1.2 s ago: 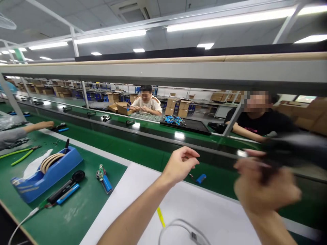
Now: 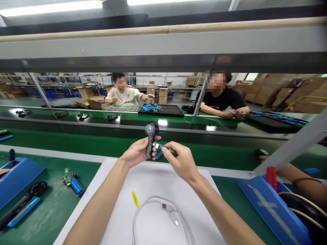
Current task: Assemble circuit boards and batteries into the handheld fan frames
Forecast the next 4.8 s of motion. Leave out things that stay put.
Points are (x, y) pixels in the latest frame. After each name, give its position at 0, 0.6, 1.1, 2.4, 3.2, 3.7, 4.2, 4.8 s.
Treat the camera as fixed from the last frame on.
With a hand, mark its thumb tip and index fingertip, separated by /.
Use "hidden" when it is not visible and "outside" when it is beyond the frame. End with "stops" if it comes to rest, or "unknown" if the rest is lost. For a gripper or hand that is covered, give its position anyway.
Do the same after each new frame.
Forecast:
black handheld fan frame with wired circuit board and blue battery: (151, 140) (165, 141) (171, 153) (161, 156) stops
left hand: (151, 139)/(159, 138) (155, 139)/(161, 138) (165, 150)/(162, 152) (159, 166)/(159, 168) stops
right hand: (163, 148)/(163, 153) (165, 145)/(167, 152) (179, 150)/(175, 150) (161, 160)/(157, 161) stops

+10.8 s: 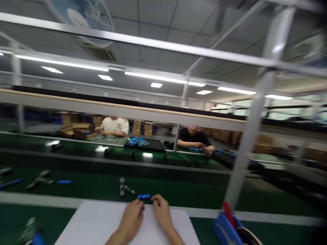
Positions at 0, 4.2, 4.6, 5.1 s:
right hand: (155, 201)/(151, 201) (149, 203)/(146, 204) stops

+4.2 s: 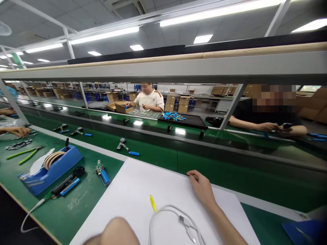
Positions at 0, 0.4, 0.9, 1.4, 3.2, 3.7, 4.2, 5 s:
black handheld fan frame with wired circuit board and blue battery: hidden hidden hidden hidden (265, 207) (262, 196) (258, 161) (233, 194)
right hand: (191, 175)/(187, 175) (191, 175)/(187, 175) (191, 175)/(187, 175) (191, 175)/(187, 175) (254, 192)/(257, 186) (258, 195)/(255, 189) (250, 160)/(253, 151) (249, 154)/(218, 159)

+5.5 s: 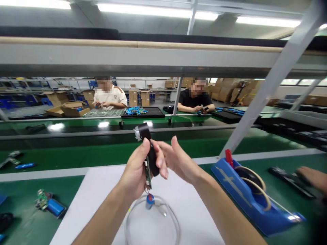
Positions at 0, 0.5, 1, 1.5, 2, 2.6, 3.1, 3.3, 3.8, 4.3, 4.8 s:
black handheld fan frame with wired circuit board and blue battery: (149, 147) (123, 138) (132, 141) (135, 147) (139, 143) (141, 141) (141, 142) stops
left hand: (148, 137)/(158, 151) (133, 133)/(134, 136) (148, 141)/(140, 142) (147, 143)/(143, 149) (139, 136)/(148, 143) (147, 140)/(148, 140) (144, 139)/(147, 137) (144, 140)/(149, 137) (143, 140)/(150, 138) stops
right hand: (172, 136)/(147, 148) (138, 163)/(137, 173) (140, 165)/(156, 173) (146, 163)/(144, 170) (146, 157)/(146, 169) (151, 155)/(151, 164) (155, 152)/(155, 161) (156, 154)/(156, 163) (156, 155)/(155, 164) (156, 155)/(155, 165) (154, 157)/(153, 167)

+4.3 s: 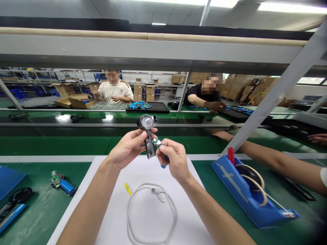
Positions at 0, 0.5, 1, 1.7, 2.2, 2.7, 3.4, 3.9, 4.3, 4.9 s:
black handheld fan frame with wired circuit board and blue battery: (148, 134) (149, 134) (145, 131) (160, 136) hidden hidden (144, 127) (139, 133) (141, 143) (141, 143)
left hand: (149, 132)/(156, 131) (149, 133)/(155, 130) (147, 131)/(150, 127) (166, 142)/(162, 138) (115, 117)/(119, 125) (136, 124)/(133, 125) (150, 132)/(148, 131) (144, 132)/(144, 133) (143, 142)/(144, 142) (140, 143)/(142, 142)
right hand: (160, 147)/(159, 155) (158, 148)/(158, 157) (151, 145)/(153, 140) (157, 147)/(154, 144) unknown

